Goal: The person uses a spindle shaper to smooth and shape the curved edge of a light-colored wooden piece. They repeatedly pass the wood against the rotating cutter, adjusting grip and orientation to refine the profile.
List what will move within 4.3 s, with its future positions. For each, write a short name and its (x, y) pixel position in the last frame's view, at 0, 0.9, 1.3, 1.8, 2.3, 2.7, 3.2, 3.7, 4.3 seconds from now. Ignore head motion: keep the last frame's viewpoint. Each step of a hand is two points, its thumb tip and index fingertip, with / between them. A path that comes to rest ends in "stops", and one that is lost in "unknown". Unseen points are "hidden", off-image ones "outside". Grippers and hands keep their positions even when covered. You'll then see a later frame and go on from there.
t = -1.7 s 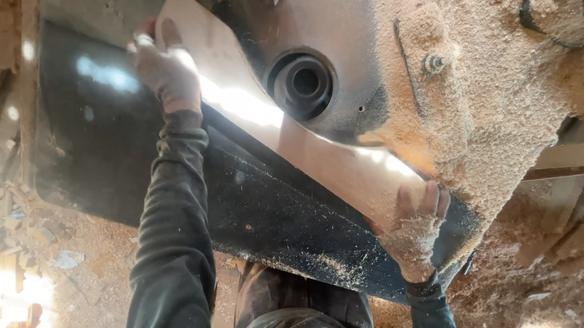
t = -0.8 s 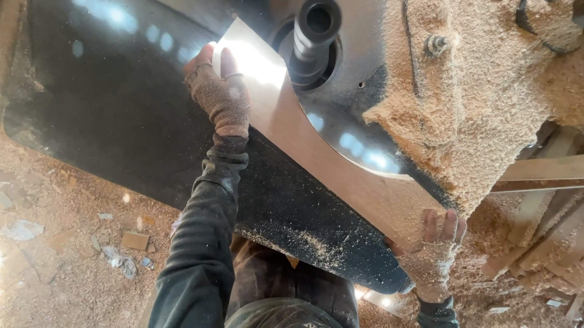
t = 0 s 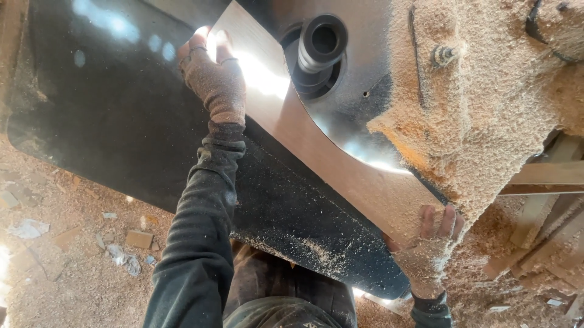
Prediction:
light wooden board with curved edge: (318, 153) (311, 131) (302, 119) (324, 183) (326, 173) (326, 169) (322, 165) (322, 160) (317, 144)
left hand: (219, 38)/(210, 30) outside outside (228, 78)/(214, 71) (229, 63)/(212, 56) (229, 61)/(212, 54) (226, 54)/(211, 47) (223, 50)/(209, 40) (215, 24)/(207, 21)
right hand: (381, 231)/(429, 207) (372, 216)/(425, 191) (366, 205)/(413, 177) (393, 256)/(434, 229) (394, 248)/(436, 221) (393, 246)/(434, 218) (392, 241)/(434, 214) (385, 239)/(433, 210) (385, 224)/(434, 197)

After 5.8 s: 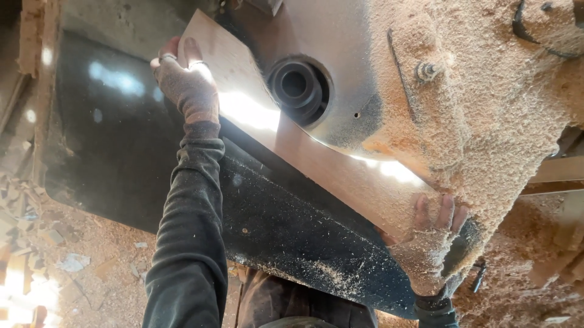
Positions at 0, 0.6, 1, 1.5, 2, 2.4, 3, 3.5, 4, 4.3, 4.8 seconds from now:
light wooden board with curved edge: (297, 149) (292, 141) (286, 135) (279, 130) (273, 124) (266, 119) (255, 110) (247, 106) (238, 100) (232, 96) (206, 145)
left hand: (187, 39)/(180, 41) (181, 28)/(176, 29) (175, 17)/(171, 21) (168, 9)/(165, 11) (163, 2)/(164, 2) outside outside outside outside outside (93, 42)/(89, 36)
right hand: (375, 226)/(423, 198) (369, 221)/(416, 191) (364, 217)/(410, 185) (359, 212)/(403, 181) (352, 207)/(396, 178) (347, 202)/(391, 174) (337, 194)/(382, 168) (332, 192)/(376, 165) (325, 186)/(369, 160) (320, 185)/(363, 157) (295, 222)/(326, 194)

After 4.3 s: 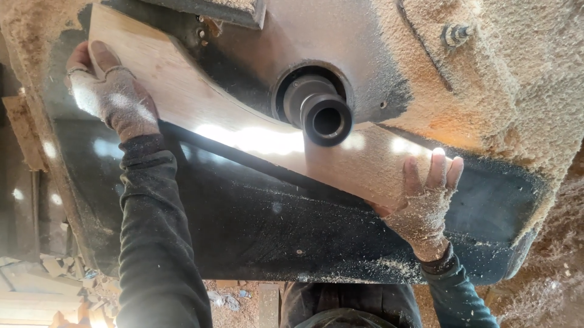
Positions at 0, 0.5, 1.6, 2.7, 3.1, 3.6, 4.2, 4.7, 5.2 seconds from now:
light wooden board with curved edge: (250, 141) (241, 197) (328, 215) (365, 218) (352, 196) (333, 172) (321, 164) (313, 159) (333, 174)
left hand: (94, 48)/(91, 44) (91, 132)/(84, 126) (202, 143)/(181, 137) (234, 140)/(213, 133) (223, 125)/(209, 120) (195, 84)/(183, 88) (179, 68)/(162, 66) (168, 64)/(158, 57) (193, 94)/(178, 92)
right hand: (367, 198)/(410, 160) (354, 242)/(382, 210) (430, 271)/(468, 241) (452, 266)/(498, 246) (446, 249)/(491, 229) (431, 232)/(476, 201) (420, 225)/(466, 194) (412, 224)/(458, 191) (439, 233)/(486, 203)

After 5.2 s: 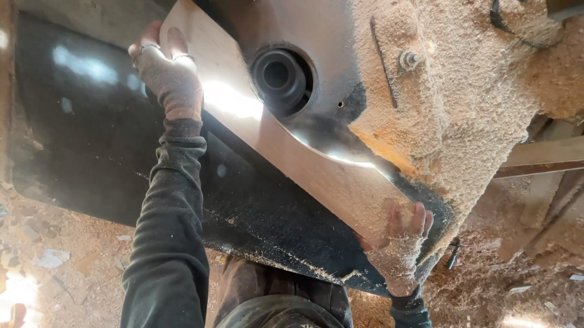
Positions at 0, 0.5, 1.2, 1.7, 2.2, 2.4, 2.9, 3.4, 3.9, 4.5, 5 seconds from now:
light wooden board with curved edge: (277, 146) (275, 136) (256, 117) (240, 106) (240, 128) (256, 153) (304, 207) (305, 196) (301, 178) (287, 155) (285, 145)
left hand: (170, 31)/(157, 26) (167, 14)/(159, 8) outside outside (138, 9)/outside (146, 48)/(133, 29) (199, 109)/(183, 102) (201, 91)/(183, 85) (189, 79)/(180, 67) (174, 27)/(161, 23) (167, 8)/(156, 4)
right hand: (355, 229)/(395, 206) (354, 223)/(396, 198) (338, 207)/(380, 185) (322, 207)/(367, 180) (324, 237)/(358, 207) (341, 252)/(371, 225) (392, 278)/(420, 253) (391, 271)/(419, 244) (389, 254)/(416, 235) (371, 241)/(406, 215) (362, 236)/(400, 210)

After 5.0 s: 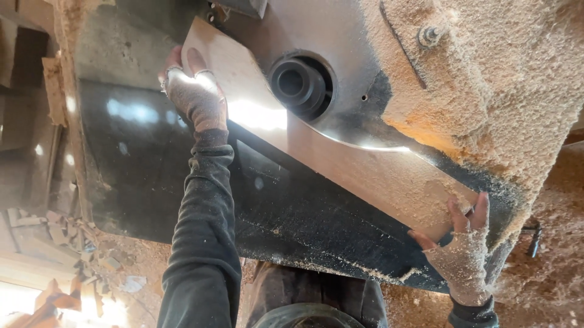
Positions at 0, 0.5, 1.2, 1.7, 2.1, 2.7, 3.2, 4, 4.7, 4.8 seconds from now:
light wooden board with curved edge: (314, 152) (307, 144) (293, 133) (281, 127) (275, 122) (251, 127) (243, 138) (329, 204) (341, 197) (341, 196)
left hand: (189, 51)/(180, 50) (179, 39)/(174, 39) (166, 29)/(162, 24) (158, 20)/(154, 17) (152, 16)/(150, 12) (132, 22)/(130, 18) (124, 32)/(120, 25) (221, 134)/(210, 129) (227, 116)/(212, 113) (226, 114)/(210, 111)
right hand: (414, 232)/(451, 199) (405, 227)/(442, 193) (392, 219)/(428, 185) (385, 214)/(419, 180) (380, 212)/(414, 177) (350, 217)/(389, 185) (336, 235)/(369, 204) (446, 274)/(476, 247) (453, 263)/(488, 234) (450, 260)/(487, 232)

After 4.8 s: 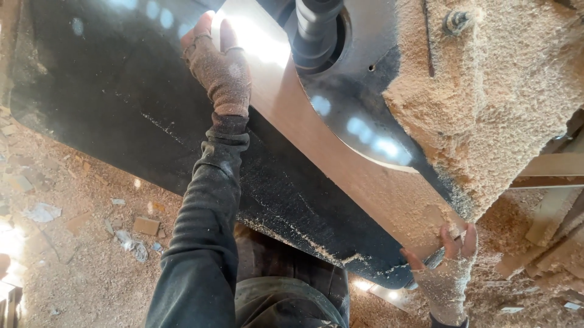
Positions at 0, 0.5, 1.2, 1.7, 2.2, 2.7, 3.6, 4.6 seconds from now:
light wooden board with curved edge: (322, 156) (318, 123) (309, 90) (313, 89) (309, 80) (306, 75) (303, 73) (249, 47)
left hand: (225, 25)/(208, 13) (210, 9)/outside outside outside outside outside outside outside
right hand: (402, 249)/(446, 227) (402, 228)/(441, 202) (398, 203)/(441, 177) (396, 198)/(439, 170) (389, 191)/(435, 163) (383, 188)/(427, 159) (380, 181)/(427, 153) (352, 155)/(408, 128)

